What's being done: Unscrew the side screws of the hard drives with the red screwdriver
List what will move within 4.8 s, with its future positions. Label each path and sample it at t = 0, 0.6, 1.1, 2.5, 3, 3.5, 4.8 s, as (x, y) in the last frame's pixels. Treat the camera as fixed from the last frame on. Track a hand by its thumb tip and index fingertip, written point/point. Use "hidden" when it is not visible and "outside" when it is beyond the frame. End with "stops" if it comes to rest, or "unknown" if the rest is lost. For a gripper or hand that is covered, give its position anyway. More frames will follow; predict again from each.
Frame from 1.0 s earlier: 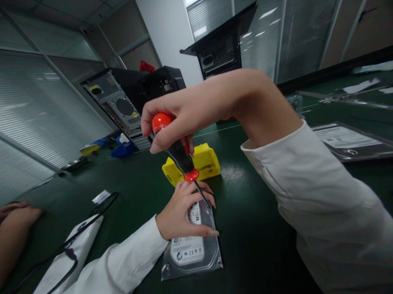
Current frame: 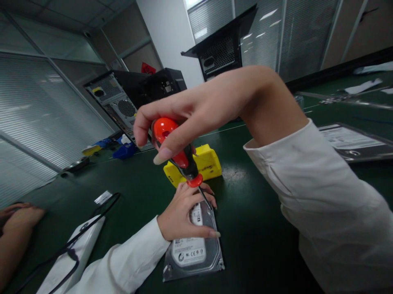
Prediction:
right hand: (162, 159)/(139, 150) (169, 159)/(136, 157) (148, 160)/(145, 165) (147, 160)/(146, 153) (159, 155)/(135, 156) (158, 167)/(143, 158) (158, 161)/(146, 162)

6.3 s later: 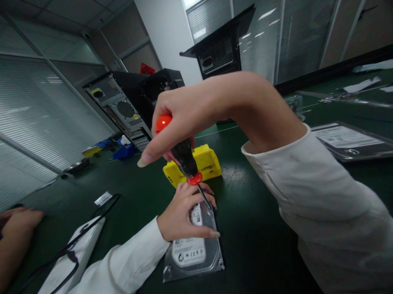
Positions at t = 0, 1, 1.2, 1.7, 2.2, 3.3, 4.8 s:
right hand: (144, 161)/(167, 154) (135, 139)/(156, 153) (143, 136)/(163, 156) (146, 153)/(155, 152) (133, 153)/(167, 142) (150, 148)/(170, 142) (157, 158)/(150, 157)

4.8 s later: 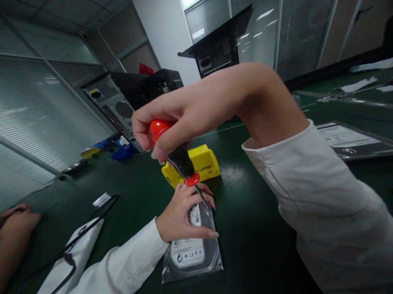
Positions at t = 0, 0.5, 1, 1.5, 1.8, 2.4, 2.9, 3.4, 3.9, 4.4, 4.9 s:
red and black screwdriver: (182, 162) (181, 159) (185, 170) (183, 163) (181, 170) (176, 157) (149, 174) (164, 160) (154, 170) (156, 170) (149, 180)
left hand: (216, 241)/(214, 207) (216, 239)/(214, 206) (215, 245)/(214, 210) (215, 240)/(213, 206) (213, 241)/(212, 207) (214, 237)/(212, 205) (214, 249)/(210, 214) (213, 250)/(210, 217) (213, 245)/(211, 214) (214, 242)/(212, 211) (215, 242)/(214, 212)
right hand: (156, 156)/(148, 155) (155, 159)/(156, 157) (181, 169)/(139, 151) (145, 180)/(164, 169) (160, 180)/(163, 172) (128, 150)/(170, 141) (87, 142)/(127, 145) (121, 140)/(150, 133) (129, 145)/(123, 140) (113, 153)/(116, 149) (105, 162)/(82, 143)

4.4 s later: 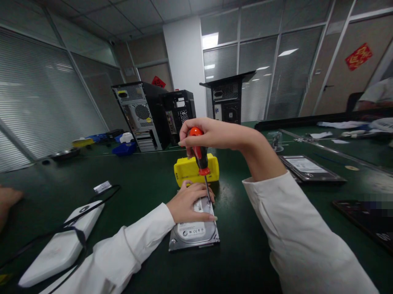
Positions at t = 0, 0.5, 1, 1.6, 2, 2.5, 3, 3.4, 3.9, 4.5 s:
red and black screwdriver: (202, 159) (202, 162) (205, 159) (211, 158) (211, 158) (213, 158) (214, 156) (218, 148) (219, 151) (217, 155)
left hand: (216, 223)/(215, 204) (217, 223)/(216, 205) (216, 224)/(216, 207) (215, 222)/(213, 203) (217, 220)/(213, 206) (216, 220)/(213, 204) (215, 213)/(213, 204) (209, 203)/(207, 202) (209, 202)/(209, 200) (213, 204)/(211, 203)
right hand: (183, 145)/(182, 144) (185, 149)/(176, 138) (183, 150)/(196, 144) (205, 146)/(199, 139) (194, 147)/(200, 143) (199, 145)/(200, 143) (202, 143)/(202, 142) (207, 129)/(205, 130) (207, 135)/(206, 135) (206, 141)/(206, 139)

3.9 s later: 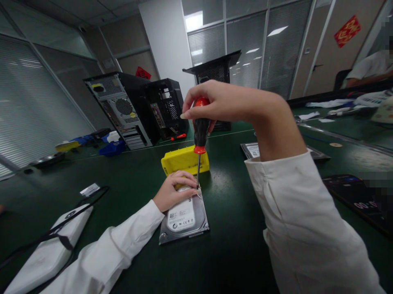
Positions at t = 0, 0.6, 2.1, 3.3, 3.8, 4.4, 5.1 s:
left hand: (198, 192)/(198, 190) (203, 193)/(201, 192) (205, 193)/(201, 193) (210, 192)/(208, 194) (211, 192)/(210, 193) (211, 192)/(210, 192) (205, 197)/(209, 192)
right hand: (184, 118)/(185, 119) (184, 125)/(186, 124) (182, 124)/(184, 124) (177, 127)/(181, 125) (177, 128)/(182, 128) stops

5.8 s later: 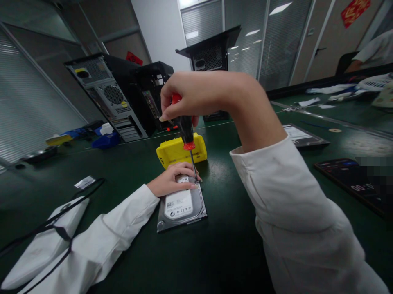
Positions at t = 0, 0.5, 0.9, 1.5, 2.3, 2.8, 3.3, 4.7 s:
left hand: (196, 187)/(201, 183) (196, 187)/(200, 183) (199, 183)/(202, 183) (196, 186)/(201, 183) (196, 187)/(200, 184) (200, 182)/(199, 183) (201, 182)/(200, 183) (197, 178)/(203, 181)
right hand: (166, 119)/(168, 117) (165, 121)/(168, 118) (162, 122)/(165, 119) (161, 123)/(165, 121) (165, 121)/(169, 118) (163, 121)/(167, 118) (163, 121)/(167, 118) (156, 123)/(163, 115)

